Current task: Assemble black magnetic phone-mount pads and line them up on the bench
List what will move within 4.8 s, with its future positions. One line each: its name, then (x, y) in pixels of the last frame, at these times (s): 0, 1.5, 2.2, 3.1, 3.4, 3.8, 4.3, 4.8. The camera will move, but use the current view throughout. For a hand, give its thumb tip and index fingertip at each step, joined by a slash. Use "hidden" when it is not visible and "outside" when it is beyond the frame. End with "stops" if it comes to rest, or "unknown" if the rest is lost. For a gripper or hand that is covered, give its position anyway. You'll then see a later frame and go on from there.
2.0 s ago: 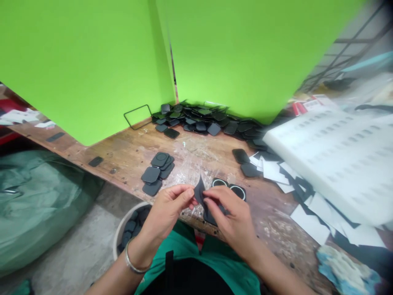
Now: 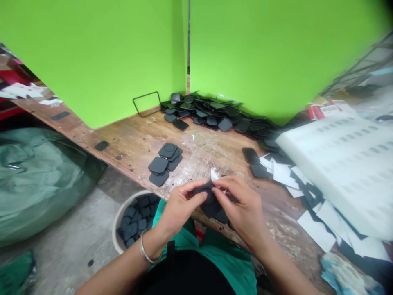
black ring-embossed cover pad: (209, 199) (290, 210) (276, 201) (237, 204) (233, 205) stops
white adhesive backing sheet: (214, 175) (216, 153) (228, 150) stops
black hinged mount with magnet ring: (228, 195) (228, 195) (235, 196) (222, 211) (219, 212) stops
left hand: (210, 195)/(211, 185) (213, 156)/(208, 149) (229, 210)/(227, 192) (223, 208)/(225, 203) stops
right hand: (218, 188)/(211, 185) (297, 215)/(311, 214) (282, 204)/(282, 209) (246, 201)/(243, 203) (241, 203)/(241, 205) (240, 203)/(240, 206) (239, 204)/(241, 208) (240, 204)/(243, 209)

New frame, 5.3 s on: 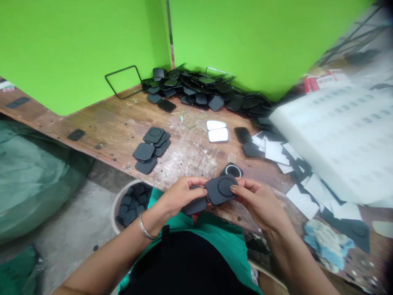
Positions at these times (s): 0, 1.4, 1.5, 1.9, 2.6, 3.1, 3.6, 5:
black ring-embossed cover pad: (221, 189) (221, 190) (223, 191) (226, 194) (148, 133) (146, 128) stops
black hinged mount with magnet ring: (206, 198) (209, 197) (210, 198) (212, 202) (139, 138) (136, 135) stops
left hand: (212, 194)/(216, 187) (212, 193)/(216, 186) (215, 194)/(218, 186) (214, 191)/(217, 186) (141, 139)/(138, 135) (195, 171)/(196, 167) (193, 171)/(194, 169) (199, 173)/(198, 169)
right hand: (229, 186)/(231, 189) (229, 187)/(243, 189) (231, 186)/(236, 187) (241, 177)/(233, 187) (254, 186)/(249, 188) (254, 186)/(247, 186) (289, 192)/(279, 190) outside

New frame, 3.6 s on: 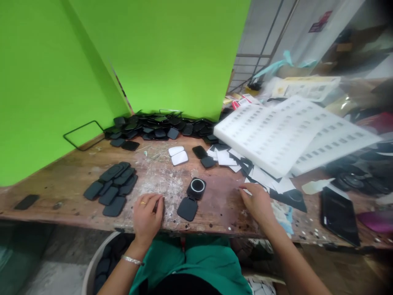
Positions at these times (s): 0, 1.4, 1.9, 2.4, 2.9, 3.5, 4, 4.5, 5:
black and white adhesive backing sheet: hidden hidden hidden (222, 151) (179, 205) (171, 216) (173, 204) (153, 187) (153, 188)
black ring-embossed cover pad: hidden hidden hidden hidden (180, 195) (167, 210) (179, 190) (215, 190) (193, 190)
black ring-embossed cover pad: hidden hidden hidden hidden (166, 211) (159, 221) (161, 212) (153, 201) (146, 192)
left hand: (162, 199)/(163, 196) (168, 199)/(168, 195) (166, 199)/(166, 196) (163, 197)/(166, 194) (167, 195)/(171, 194) (162, 200)/(165, 201) (162, 194)/(165, 194) (158, 178)/(161, 178) (191, 189)/(190, 191)
right hand: (239, 189)/(235, 190) outside (233, 173)/(229, 172) (228, 154)/(225, 155) (178, 182)/(179, 185) (163, 197)/(163, 201) (183, 185)/(185, 191) (219, 175)/(218, 177) (202, 189)/(201, 190)

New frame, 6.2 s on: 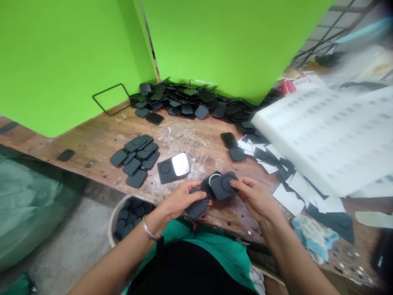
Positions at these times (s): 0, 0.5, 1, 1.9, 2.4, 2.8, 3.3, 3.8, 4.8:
black hinged mount with magnet ring: (205, 197) (203, 203) (203, 205) (202, 206) (204, 209) (209, 216) (134, 156) (129, 153) (129, 153)
black and white adhesive backing sheet: (174, 168) (174, 168) (174, 168) (174, 168) (174, 168) (174, 168) (174, 168) (174, 170) (190, 197)
black ring-embossed cover pad: (224, 185) (215, 192) (214, 193) (214, 194) (215, 196) (221, 203) (139, 145) stops
black ring-embossed cover pad: (166, 170) (166, 170) (166, 170) (166, 170) (166, 170) (166, 170) (166, 170) (166, 173) (188, 198)
left hand: (211, 194)/(211, 190) (206, 201)/(212, 197) (205, 201)/(211, 197) (207, 200)/(212, 198) (208, 203)/(213, 200) (213, 209)/(220, 207) (132, 150)/(129, 143) (169, 174)/(164, 159) (190, 190)/(195, 187)
right hand: (230, 181)/(231, 183) (218, 186)/(220, 188) (216, 187)/(218, 189) (220, 190)/(221, 196) (217, 191)/(228, 191) (224, 182)/(223, 195) (238, 189)/(236, 197) (207, 189)/(211, 199) (193, 184)/(190, 185)

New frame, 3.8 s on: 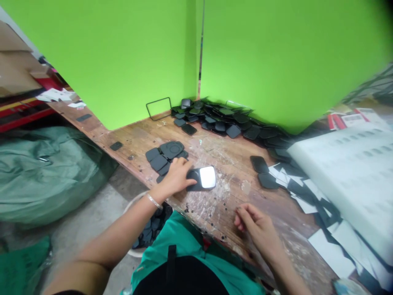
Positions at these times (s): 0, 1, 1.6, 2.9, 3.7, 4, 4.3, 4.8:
black and white adhesive backing sheet: (201, 179) (218, 210) (233, 199) hidden hidden hidden hidden hidden
black ring-embossed cover pad: (193, 179) (217, 210) (220, 218) (275, 190) (238, 218) (229, 213) (204, 205) (192, 194)
black hinged mount base: (263, 172) (263, 172) (263, 172) (263, 172) (263, 172) (263, 172) (264, 165) (218, 177)
left hand: (195, 181)/(193, 166) (220, 202)/(223, 200) (228, 201)/(216, 211) (254, 220)/(248, 206) (244, 201)/(237, 194) unknown
right hand: (236, 206)/(236, 219) (224, 197)/(220, 198) (234, 215)/(224, 211) (291, 204)/(287, 198) (264, 208)/(260, 214) (234, 205)/(239, 196) (274, 181)/(266, 172) (215, 194)/(218, 190)

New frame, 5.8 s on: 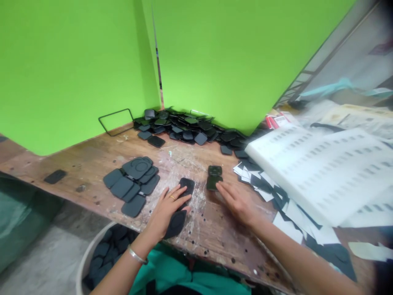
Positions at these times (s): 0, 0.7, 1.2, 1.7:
black hinged mount with ring cover: (214, 177) (231, 190) (224, 193) (218, 210)
right hand: (227, 193)/(214, 184) (247, 196)/(245, 191) (242, 187)/(242, 186) (239, 211)/(240, 208)

